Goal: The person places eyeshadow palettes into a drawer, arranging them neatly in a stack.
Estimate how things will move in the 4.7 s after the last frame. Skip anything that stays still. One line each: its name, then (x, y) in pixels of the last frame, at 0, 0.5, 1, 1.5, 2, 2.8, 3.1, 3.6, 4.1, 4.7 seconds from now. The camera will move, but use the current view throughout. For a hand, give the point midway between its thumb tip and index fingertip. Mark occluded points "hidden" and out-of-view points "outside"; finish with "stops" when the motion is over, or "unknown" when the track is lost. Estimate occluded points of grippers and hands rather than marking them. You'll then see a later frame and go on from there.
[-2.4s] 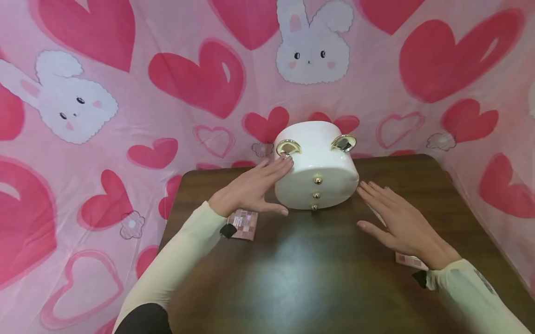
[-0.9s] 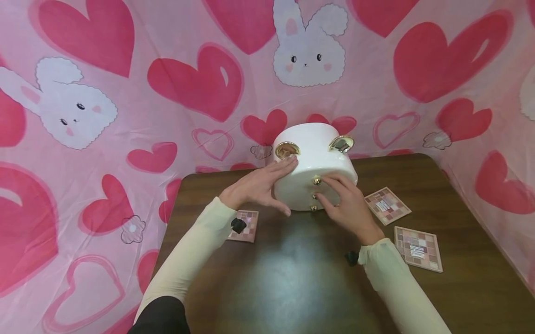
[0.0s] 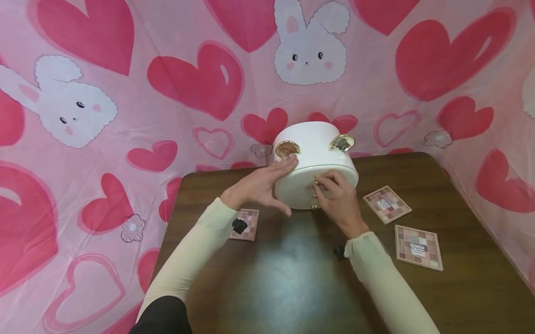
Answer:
white drawer with gold knob: (317, 179) (318, 183) (320, 189) (322, 196) stops
right hand: (315, 183) (317, 196) (319, 210) (321, 225) (321, 228) (369, 231) (398, 232) (417, 247) (420, 256) (426, 261)

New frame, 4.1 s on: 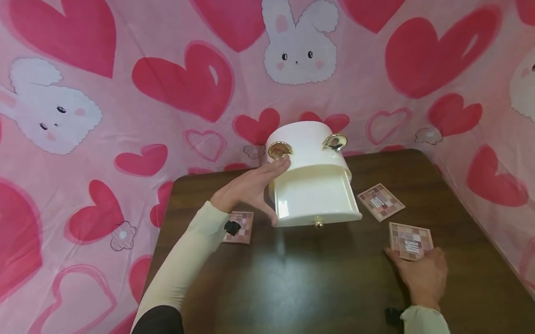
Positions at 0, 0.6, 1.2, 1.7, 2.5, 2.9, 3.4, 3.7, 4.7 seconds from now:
pink eyeshadow palette: (411, 242) (416, 243) (416, 216) (380, 200) (327, 190) (311, 190) (302, 192) (301, 191) (304, 194)
right hand: (414, 254) (420, 258) (429, 228) (398, 208) (340, 192) (323, 189) (310, 191) (309, 185) (357, 185)

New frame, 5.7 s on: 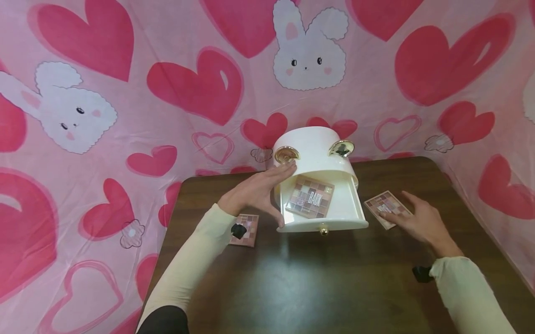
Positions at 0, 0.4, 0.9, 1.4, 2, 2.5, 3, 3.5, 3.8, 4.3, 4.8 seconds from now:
pink eyeshadow palette: (388, 209) (388, 209) (391, 210) (390, 211) (391, 211) (394, 206) (396, 198) (394, 193) (393, 189) (384, 190) (367, 196)
right hand: (396, 203) (400, 210) (398, 215) (396, 220) (399, 222) (407, 215) (411, 207) (414, 201) (414, 197) (407, 197) (389, 200)

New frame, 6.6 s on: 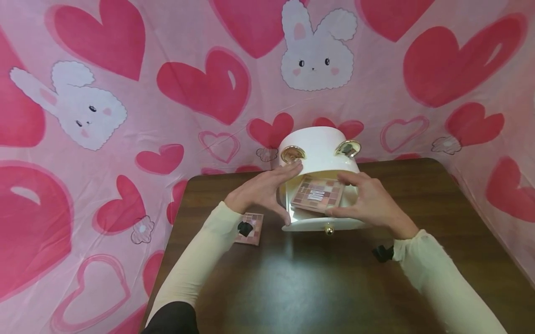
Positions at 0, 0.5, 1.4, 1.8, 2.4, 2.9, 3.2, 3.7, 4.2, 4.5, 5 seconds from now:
left hand: (298, 195) (298, 196) (298, 196) (298, 195) (300, 194) (298, 199) (286, 209) (261, 216) (253, 228) (247, 229) (241, 231)
right hand: (332, 194) (331, 193) (333, 191) (340, 193) (347, 188) (342, 184) unknown

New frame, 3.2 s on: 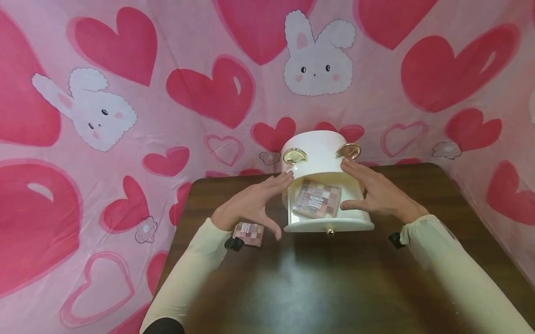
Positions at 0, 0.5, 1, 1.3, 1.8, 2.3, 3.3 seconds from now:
pink eyeshadow palette: (250, 231) (250, 231) (250, 231) (250, 231) (250, 228) (245, 226) (264, 198)
left hand: (288, 209) (264, 216) (256, 229) (250, 230) (244, 232) (240, 228) (257, 201)

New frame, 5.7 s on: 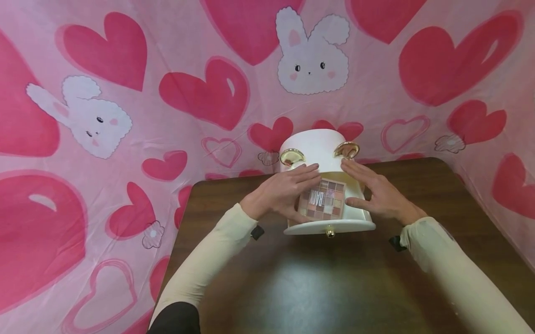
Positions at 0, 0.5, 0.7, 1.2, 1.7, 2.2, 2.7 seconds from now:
left hand: (318, 202) (315, 202) (312, 199) (317, 206) (337, 249) (337, 253) (336, 242)

